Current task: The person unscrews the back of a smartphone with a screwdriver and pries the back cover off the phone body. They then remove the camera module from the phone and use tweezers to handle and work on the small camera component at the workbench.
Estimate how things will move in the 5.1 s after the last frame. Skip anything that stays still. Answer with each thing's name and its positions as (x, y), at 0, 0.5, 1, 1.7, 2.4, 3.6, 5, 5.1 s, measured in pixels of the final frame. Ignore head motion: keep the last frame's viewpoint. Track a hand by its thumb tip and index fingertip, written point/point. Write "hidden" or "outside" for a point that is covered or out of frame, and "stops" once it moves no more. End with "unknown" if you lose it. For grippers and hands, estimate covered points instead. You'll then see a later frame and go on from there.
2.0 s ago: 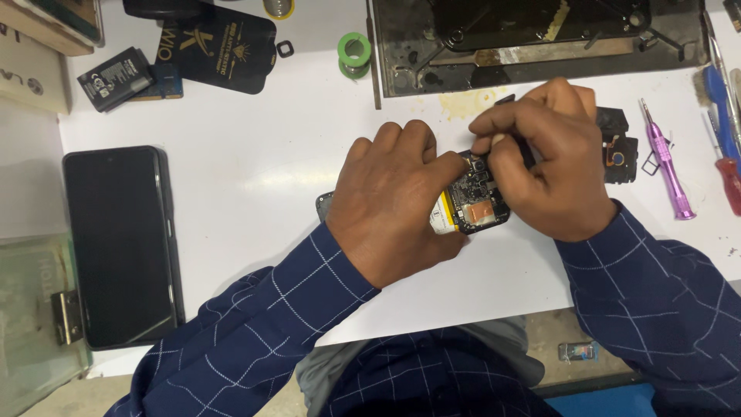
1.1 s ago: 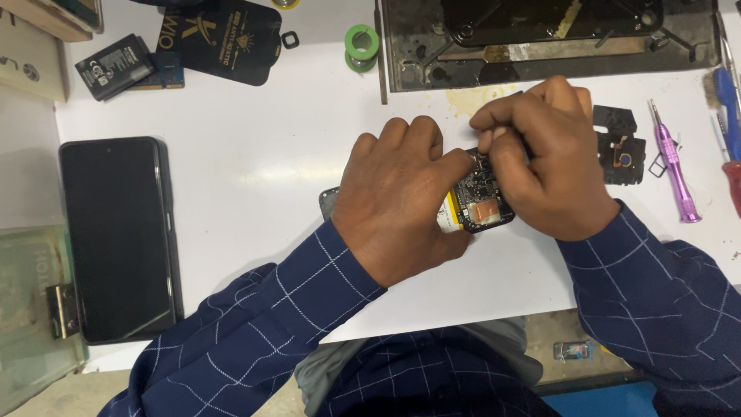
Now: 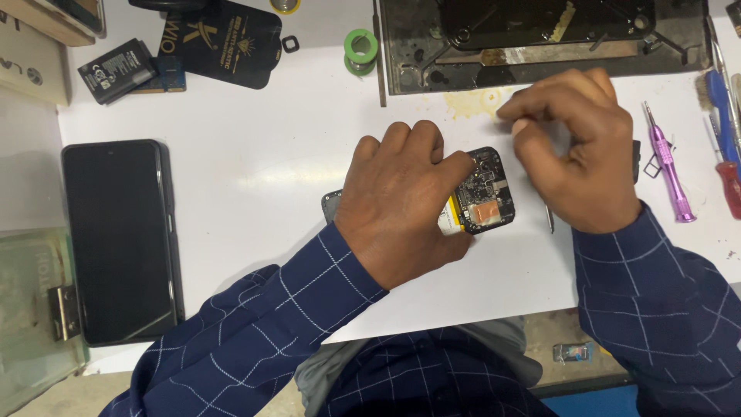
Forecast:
small camera module: (487, 160) (492, 155) (521, 185) (512, 189) (502, 203) (481, 207) (480, 188) (481, 186)
metal tweezers: hidden hidden outside outside outside (736, 97) (653, 179) (688, 201)
left hand: (460, 244)/(464, 173) (461, 243)/(464, 172) (506, 178)/(513, 186) (504, 213)/(513, 186) (494, 224)/(510, 185) (477, 223)/(485, 196) (468, 202)/(479, 175) (469, 198)/(481, 171)
right hand: (522, 125)/(507, 120) (505, 163)/(503, 152) (542, 187)/(549, 175) (524, 209)/(542, 181) (509, 216)/(512, 207) outside (710, 153)/(690, 140) (705, 151)/(690, 145)

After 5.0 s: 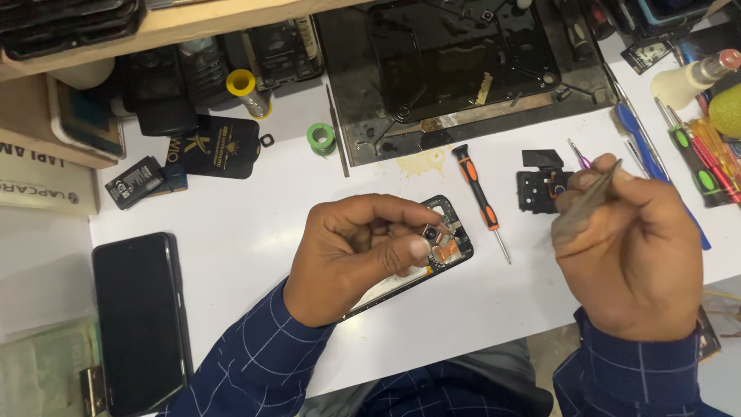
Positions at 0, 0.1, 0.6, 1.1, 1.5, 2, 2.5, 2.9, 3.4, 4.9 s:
small camera module: (430, 233) (429, 231) (435, 236) (442, 248) (443, 251) (449, 232) (415, 215) (433, 216) hidden hidden
metal tweezers: (588, 202) (620, 216) (554, 202) (543, 203) (539, 204) (541, 200) (523, 215) (574, 258) (582, 280) hidden
left hand: (420, 246)/(429, 221) (420, 243)/(430, 218) (424, 247)/(436, 222) (433, 259)/(444, 234) (433, 264)/(445, 239) (440, 276)/(447, 223) (443, 240)/(445, 214) (415, 209)/(426, 214) (414, 208)/(422, 213) (396, 208)/(400, 208)
right hand: (625, 174)/(607, 166) (620, 173)/(606, 170) (583, 192)/(549, 193) (555, 204)/(523, 198) (552, 206)/(520, 200) (549, 196)/(521, 193) (517, 208)/(502, 204) (539, 246)/(549, 230) (545, 259)/(567, 237) (512, 326)/(512, 302)

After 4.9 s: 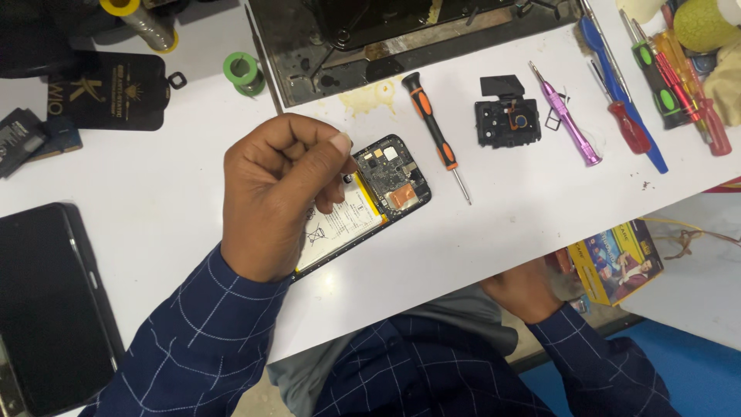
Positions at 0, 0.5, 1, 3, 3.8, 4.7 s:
small camera module: hidden hidden (423, 185) hidden outside outside
metal tweezers: hidden hidden (448, 152) hidden outside outside
left hand: (339, 147)/(345, 148) (364, 159)/(366, 149) (401, 204)/(411, 156) unknown
right hand: (477, 267)/(476, 245) (485, 314)/(474, 297) (443, 176)/(416, 194) outside outside outside

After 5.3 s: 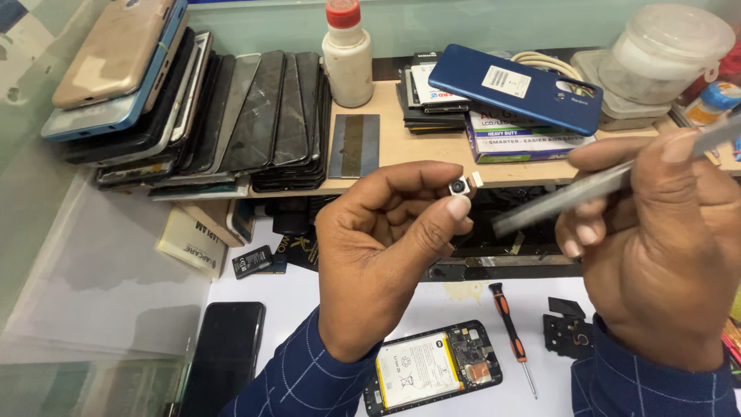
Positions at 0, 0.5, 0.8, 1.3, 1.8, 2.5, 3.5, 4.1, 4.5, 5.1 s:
small camera module: (460, 185) (456, 182) (455, 181) (457, 183) (458, 182) (452, 176) (431, 163) (443, 172) (449, 165) (404, 147)
metal tweezers: (619, 177) (599, 187) (596, 189) (593, 196) (594, 199) (567, 234) (559, 240) (557, 242) (549, 239) (467, 232)
left hand: (454, 209)/(453, 173) (452, 201)/(449, 167) (455, 202)/(449, 165) (455, 206)/(450, 169) (454, 204)/(452, 166) (449, 199)/(443, 165) (431, 184)/(423, 153) (444, 193)/(435, 161) (459, 200)/(464, 176) (425, 177)/(454, 180)
right hand: (676, 140)/(584, 170) (620, 155)/(608, 181) (615, 161)/(595, 197) (608, 172)/(600, 197) (608, 176)/(608, 195) (558, 206)/(556, 208) (551, 217)/(551, 217) (543, 213)/(551, 207) (539, 210)/(560, 199) (464, 240)/(511, 208)

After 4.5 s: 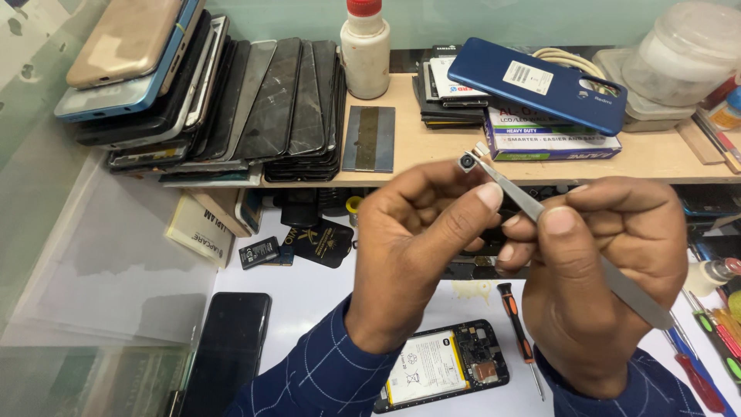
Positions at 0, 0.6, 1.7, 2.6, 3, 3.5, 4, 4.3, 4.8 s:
small camera module: (468, 161) (426, 140) (506, 213) (511, 191) (514, 187) (517, 179) (520, 169) (512, 171) (503, 172)
metal tweezers: (570, 239) (486, 229) (461, 235) (464, 200) (473, 198) (479, 201) (479, 199) stops
left hand: (479, 196)/(483, 172) (447, 171)/(475, 176) (489, 236)/(486, 227) (468, 206)/(483, 189) (478, 207)/(492, 190) (482, 206)/(495, 200) (482, 204)/(494, 193) (482, 205)/(494, 194) (476, 201)/(488, 192)
right hand: (561, 209)/(582, 199) (481, 237)/(531, 206) (517, 215)/(504, 211) (536, 195)/(516, 181) (540, 185)/(516, 184) (541, 179)/(520, 178) (545, 172)/(527, 169) (535, 175)/(515, 174) (529, 181)/(511, 178)

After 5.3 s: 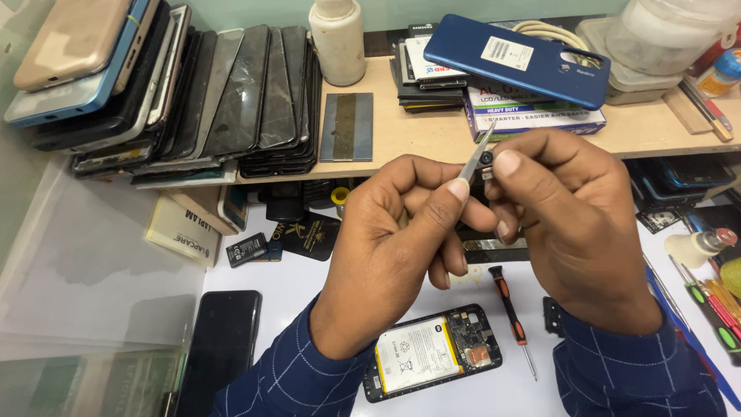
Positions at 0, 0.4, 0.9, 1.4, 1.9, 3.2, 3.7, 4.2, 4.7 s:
small camera module: (486, 159) (485, 159) (491, 153) (497, 163) (493, 173) (489, 167) (489, 166) (502, 160) (500, 160)
left hand: (455, 187)/(472, 183) (460, 188)/(472, 179) stops

